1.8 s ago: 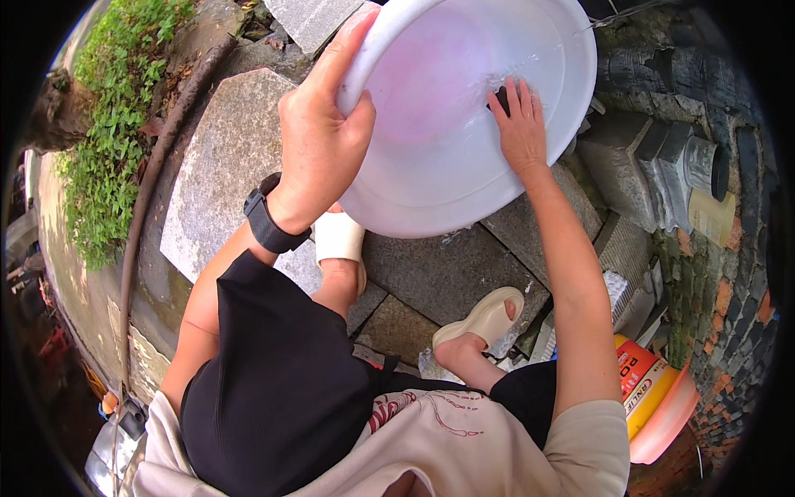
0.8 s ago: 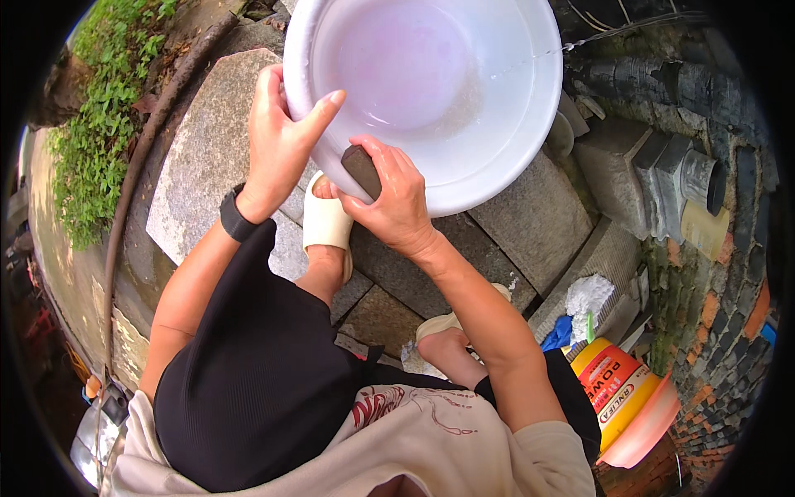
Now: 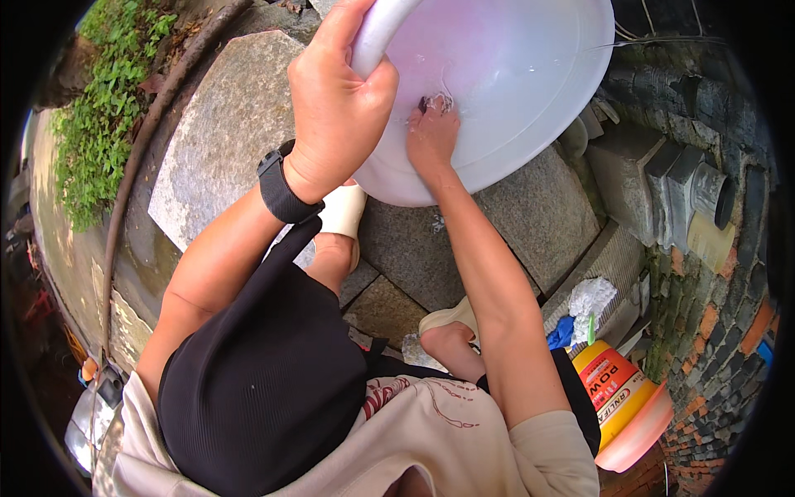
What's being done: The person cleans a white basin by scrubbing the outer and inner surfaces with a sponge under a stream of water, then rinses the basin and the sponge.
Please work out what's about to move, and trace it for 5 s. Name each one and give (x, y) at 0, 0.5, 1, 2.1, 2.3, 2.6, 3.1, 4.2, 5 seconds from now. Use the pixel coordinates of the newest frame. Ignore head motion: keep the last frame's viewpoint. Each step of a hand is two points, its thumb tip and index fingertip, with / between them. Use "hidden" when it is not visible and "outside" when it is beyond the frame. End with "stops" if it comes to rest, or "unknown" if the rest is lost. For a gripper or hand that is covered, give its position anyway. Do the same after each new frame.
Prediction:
white plastic basin: (478, 75) (473, 82) (485, 88) (464, 76) (468, 71) (509, 97) (425, 92) (459, 122) (462, 123)
dark brown sponge: (431, 106) (531, 124) (511, 149) (517, 124) (454, 122) (456, 116) (467, 132) (472, 72) (403, 87)
left hand: (389, 53)/outside (363, 49)/outside (372, 38)/outside (368, 31)/outside (393, 31)/outside (381, 156)/(365, 112) (322, 76)/(303, 17) (359, 98)/(346, 53) (358, 98)/(347, 55)
right hand: (423, 116)/(442, 96) (523, 142)/(521, 116) (505, 164)/(495, 143) (518, 141)/(512, 119) (460, 134)/(462, 112) (459, 128)/(464, 107) (472, 148)/(474, 117) (473, 86)/(483, 66) (426, 96)/(412, 79)

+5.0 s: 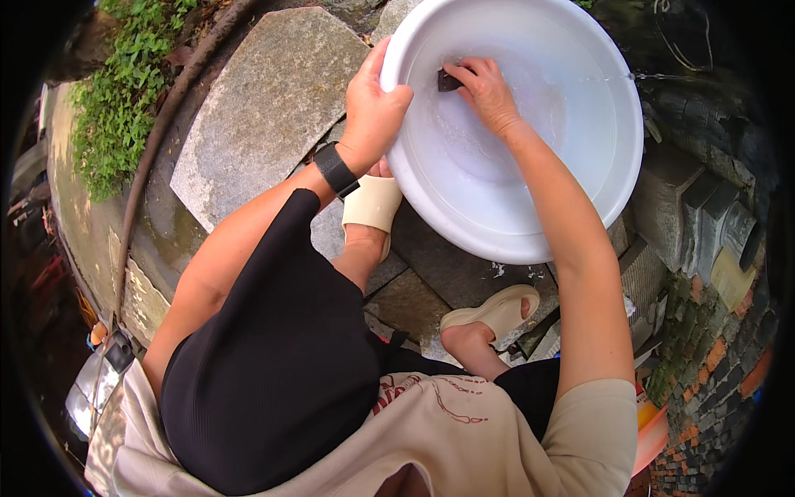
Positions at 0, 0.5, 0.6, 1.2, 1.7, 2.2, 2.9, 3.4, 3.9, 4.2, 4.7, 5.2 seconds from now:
white plastic basin: (512, 127) (511, 118) (514, 121) (513, 119) (508, 120) (512, 119) (530, 119) (507, 105) (499, 106) (507, 107) (501, 89) (503, 93)
dark brown sponge: (450, 80) (439, 131) (454, 80) (450, 78) (471, 170) (523, 128) (501, 160) (501, 160) (501, 160) (492, 143) (499, 98) (481, 100)
left hand: (405, 88)/(395, 41) (401, 90)/(389, 43) (403, 91)/(392, 43) (405, 90)/(394, 42) (403, 88)/(393, 44) (406, 86)/(393, 39) (447, 177)/(449, 180) (400, 116)/(402, 113) (386, 74)/(374, 54) (419, 151)/(418, 144) (363, 68)/(400, 73) (387, 86)/(418, 88)
right hand: (471, 91)/(458, 72) (450, 144)/(452, 121) (463, 98)/(467, 76) (462, 89)/(451, 69) (477, 172)/(486, 160) (519, 134)/(538, 124) unknown

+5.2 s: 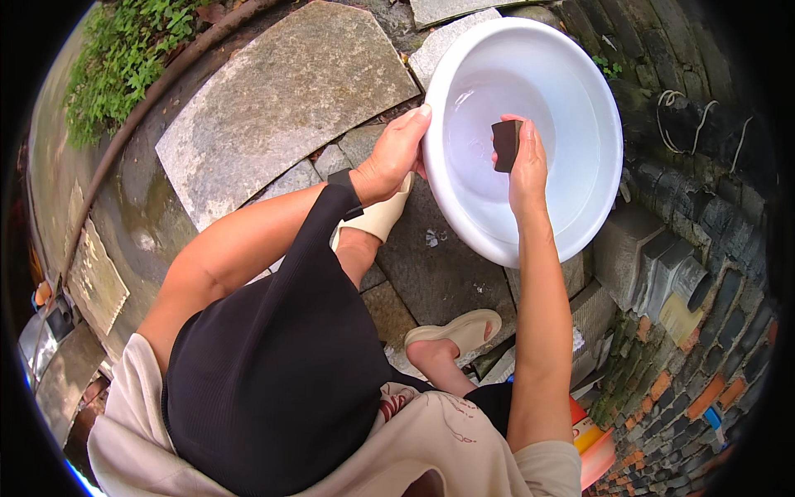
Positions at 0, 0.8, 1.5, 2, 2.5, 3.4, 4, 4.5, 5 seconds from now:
white plastic basin: (522, 142) (515, 163) (511, 185) (514, 187) (512, 186) (521, 187) stops
dark brown sponge: (506, 144) (426, 106) (590, 100) (625, 168) (606, 265) (481, 196) (547, 130) (441, 178) (542, 240)
left hand: (426, 108)/(447, 117) (429, 170)/(417, 129) (440, 117)/(437, 103) (441, 122)/(439, 103) (434, 121)/(436, 96) (457, 125)/(448, 104) (475, 85)/(470, 79) (469, 90)/(466, 80) (475, 95)/(469, 69)
right hand: (521, 122)/(504, 113) (413, 125)/(419, 103) (573, 94)/(586, 93) (611, 163)/(623, 162) (595, 266)/(609, 251) (486, 210)/(482, 186) (560, 128)/(550, 125) (448, 161)/(447, 161) (546, 245)/(536, 238)

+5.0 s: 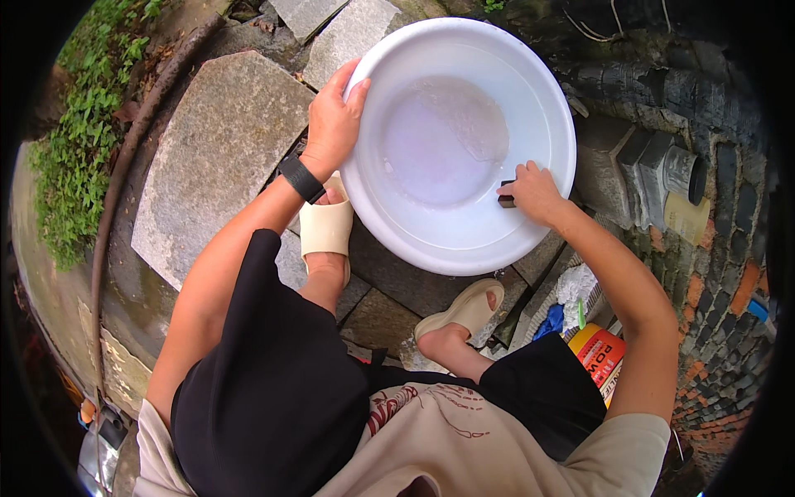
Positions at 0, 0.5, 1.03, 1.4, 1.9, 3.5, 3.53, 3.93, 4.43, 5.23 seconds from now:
white plastic basin: (457, 145) (443, 134) (477, 105) (511, 116) (467, 102) (458, 107) (454, 107) (461, 104) (453, 97) (450, 135)
dark brown sponge: (508, 194) (484, 142) (454, 137) (456, 148) (458, 163) (395, 186) (398, 188) (411, 190) (442, 204) (499, 113)
left hand: (368, 83)/(356, 61) (375, 135)/(376, 122) (388, 151)/(372, 101) (411, 121)/(421, 69) (367, 76)/(361, 24) (352, 84)/(346, 23) (349, 84)/(342, 23) (354, 69)/(355, 12) (376, 68)/(357, 39) (356, 114)/(353, 50)
right hand: (517, 197)/(504, 193) (490, 150)/(484, 127) (459, 149)/(464, 124) (402, 138)/(407, 117) (455, 173)/(456, 155) (399, 197)/(397, 175) (410, 198)/(407, 178) (419, 197)/(423, 179) (439, 221)/(443, 182) (506, 126)/(500, 106)

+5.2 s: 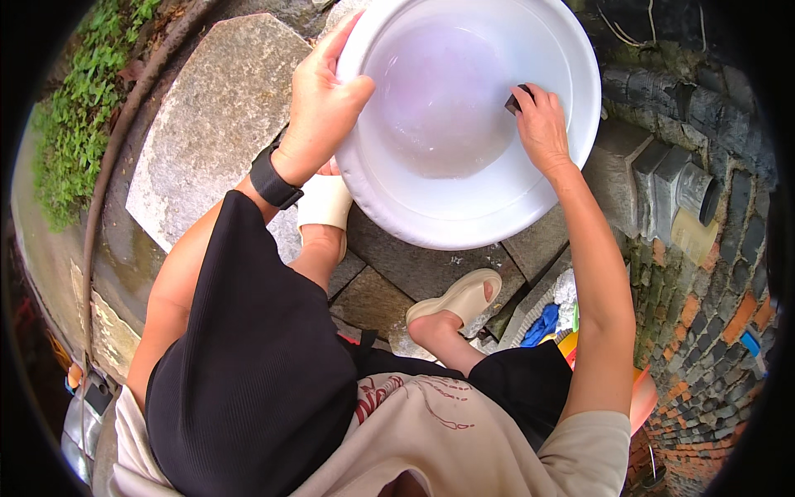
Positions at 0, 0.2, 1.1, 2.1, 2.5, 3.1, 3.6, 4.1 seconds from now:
white plastic basin: (467, 114) (469, 124) (467, 126) (469, 124) (469, 125) (464, 123) (487, 137) (587, 204)
dark brown sponge: (518, 101) (511, 126) (468, 132) (541, 99) (553, 106) (584, 224) (509, 241) hidden
left hand: (369, 82)/(372, 16) (372, 90)/(369, 40) (366, 89)/(360, 41) (367, 92)/(363, 44) (370, 88)/(364, 46) (357, 97)/(357, 72) (509, 73)/(491, 29) (719, 294)/(717, 258)
right hand: (523, 114)/(519, 94) (517, 134)/(517, 120) (461, 142)/(480, 128) (563, 70)/(550, 81) (563, 66)/(562, 100) (565, 215)/(579, 203) (509, 228)/(505, 217) (505, 210)/(500, 201)

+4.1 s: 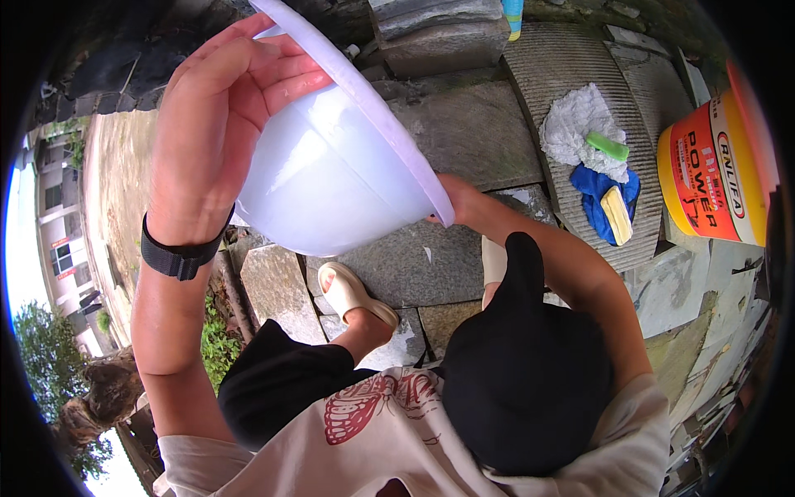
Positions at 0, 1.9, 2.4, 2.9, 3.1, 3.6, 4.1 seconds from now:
white plastic basin: (342, 155) (356, 151) (344, 157) (336, 166) (330, 174) stops
dark brown sponge: hidden hidden hidden hidden (232, 75) (257, 106) (276, 129)
left hand: (259, 52)/(290, 19) (306, 224)/(310, 214) (292, 228)/(295, 220) (247, 199)/(246, 193) (243, 139)/(262, 131) (228, 104)/(246, 94) (269, 112)/(274, 111)

